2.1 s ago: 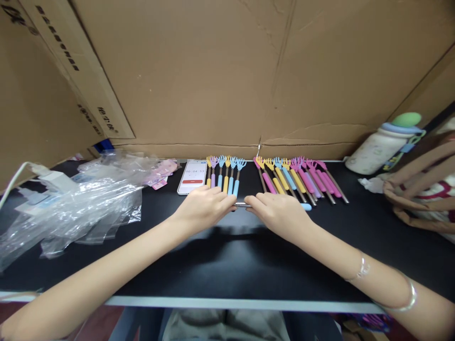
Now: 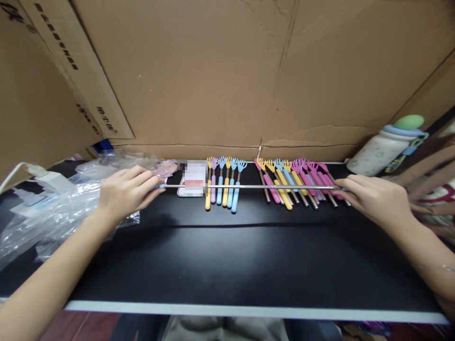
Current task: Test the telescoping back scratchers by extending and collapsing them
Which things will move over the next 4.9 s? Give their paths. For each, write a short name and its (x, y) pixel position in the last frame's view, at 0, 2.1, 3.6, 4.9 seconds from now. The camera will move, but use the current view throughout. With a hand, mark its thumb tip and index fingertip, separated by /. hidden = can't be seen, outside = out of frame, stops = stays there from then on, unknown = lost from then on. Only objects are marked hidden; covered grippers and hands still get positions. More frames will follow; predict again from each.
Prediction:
blue telescoping back scratcher: (250, 187) (252, 201) (260, 188) (257, 177)
left hand: (162, 186)/(156, 182) (212, 202)/(202, 204) (193, 185)/(186, 183) unknown

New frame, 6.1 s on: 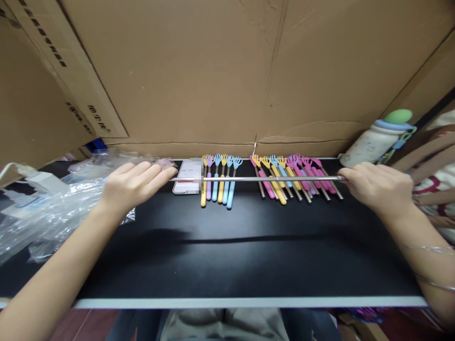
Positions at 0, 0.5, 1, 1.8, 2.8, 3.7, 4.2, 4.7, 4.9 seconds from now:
blue telescoping back scratcher: (257, 179) (264, 178) (260, 182) (261, 188) (251, 195) (244, 199) (246, 191) (250, 180) (253, 179)
left hand: (164, 172)/(171, 172) (170, 178)/(175, 178) (167, 183)/(164, 179) (185, 191)/(177, 190) (219, 197)/(208, 197) (227, 200)/(219, 194) (212, 192)/(203, 188) (165, 181)/(152, 177) (154, 179)/(140, 177)
right hand: (340, 173)/(341, 175) (337, 180)/(343, 175) (342, 178)/(344, 184) (329, 174)/(331, 182) (264, 182)/(269, 192) (243, 199)/(247, 200) (256, 192)/(264, 192) (313, 183)/(317, 180) (331, 180)/(334, 178)

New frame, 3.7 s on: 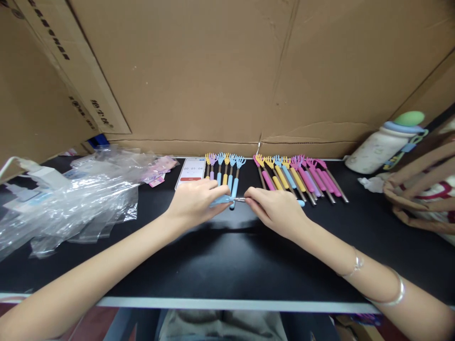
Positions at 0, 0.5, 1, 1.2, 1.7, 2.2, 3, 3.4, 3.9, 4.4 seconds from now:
blue telescoping back scratcher: (247, 200) (250, 192) (254, 181) (257, 179) (254, 176) (254, 180) (249, 200) (247, 206) (249, 197) (258, 190)
left hand: (230, 201)/(223, 195) (215, 193)/(206, 187) (168, 179)/(155, 175) (157, 177)/(143, 175) (151, 176)/(144, 172) (154, 179)/(142, 175) (191, 198)/(186, 197) (219, 205)/(214, 205) (203, 194)/(195, 190) (147, 184)/(135, 183)
right hand: (247, 200)/(250, 201) (261, 193)/(268, 193) (319, 185)/(323, 183) (337, 183)/(340, 181) (343, 180)/(350, 180) (347, 185)/(355, 186) (296, 199)/(301, 199) (271, 204)/(277, 206) (286, 197)/(294, 200) (352, 188)/(368, 192)

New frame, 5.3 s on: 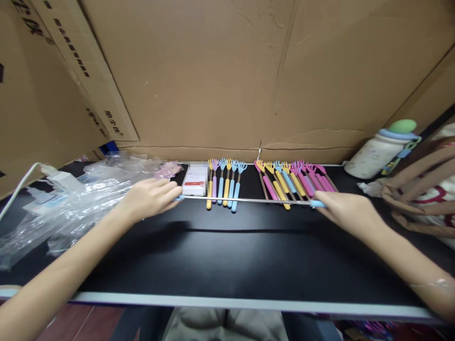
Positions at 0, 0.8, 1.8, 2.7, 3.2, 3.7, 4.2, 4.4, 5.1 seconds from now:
blue telescoping back scratcher: (252, 201) (259, 201) (261, 189) (259, 208) (258, 209) (254, 211) (250, 213) (247, 205) (248, 181)
left hand: (179, 194)/(171, 194) (193, 195)/(182, 193) (153, 185)/(141, 185) (208, 202)/(199, 206) (210, 204)/(204, 207) (224, 209)/(219, 211) (233, 210)/(227, 213) (229, 200)/(224, 202) (220, 198)/(236, 191)
right hand: (316, 203)/(321, 205) (315, 198)/(328, 203) (360, 201)/(366, 194) (289, 206)/(286, 204) (284, 208)/(283, 206) (268, 210)/(266, 211) (254, 212)/(255, 214) (248, 209)/(252, 207) (259, 203)/(250, 193)

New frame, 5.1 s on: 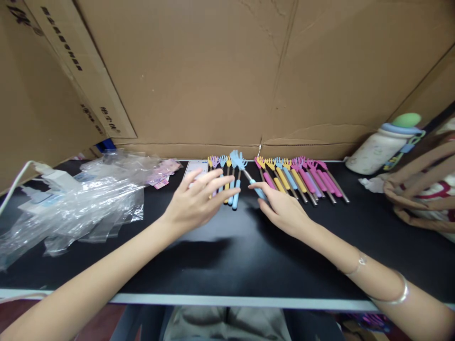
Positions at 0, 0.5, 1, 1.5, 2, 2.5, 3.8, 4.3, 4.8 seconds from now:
blue telescoping back scratcher: (250, 178) (254, 191) (253, 191) (250, 187) (251, 183) stops
left hand: (221, 195)/(237, 188) (239, 227)/(246, 223) (236, 226)/(245, 223) (236, 226)/(245, 223) (236, 225)/(245, 223) (236, 226)/(239, 224) (236, 225)/(241, 224) (235, 226)/(244, 224) (235, 226)/(245, 224)
right hand: (261, 200)/(251, 190) (255, 208)/(252, 197) (256, 218)/(252, 206) (251, 213)/(249, 203) (253, 204)/(249, 194) (248, 223)/(248, 223) (249, 224)/(251, 226) (261, 202)/(261, 200) (265, 198)/(262, 190)

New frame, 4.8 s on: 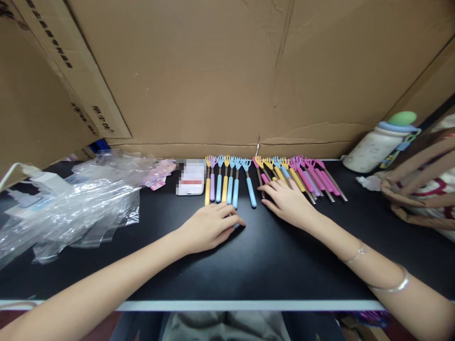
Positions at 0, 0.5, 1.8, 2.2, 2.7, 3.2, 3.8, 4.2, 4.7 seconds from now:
pink-clawed metal back scratcher: (259, 177) (259, 177) (270, 171) (272, 160) (243, 204) (235, 226) (229, 223) stops
pink handle sleeve: (266, 179) (266, 179) (280, 176) (287, 161) (254, 193) (260, 210) (265, 217) (262, 214) (270, 208)
left hand: (234, 227)/(243, 225) (234, 227)/(243, 225) (232, 226)/(243, 220) (231, 223)/(241, 220) (225, 211)/(230, 199) (220, 228)/(217, 222) (216, 226)/(216, 221) (216, 225)/(218, 220) (216, 219)/(216, 218)
right hand: (263, 198)/(260, 190) (260, 200)/(260, 194) (276, 178)/(273, 175) (286, 168)/(283, 169) (268, 206)/(266, 211) (271, 212)/(264, 208) (267, 216)/(264, 215) (254, 217)/(259, 215) (266, 211)/(272, 211)

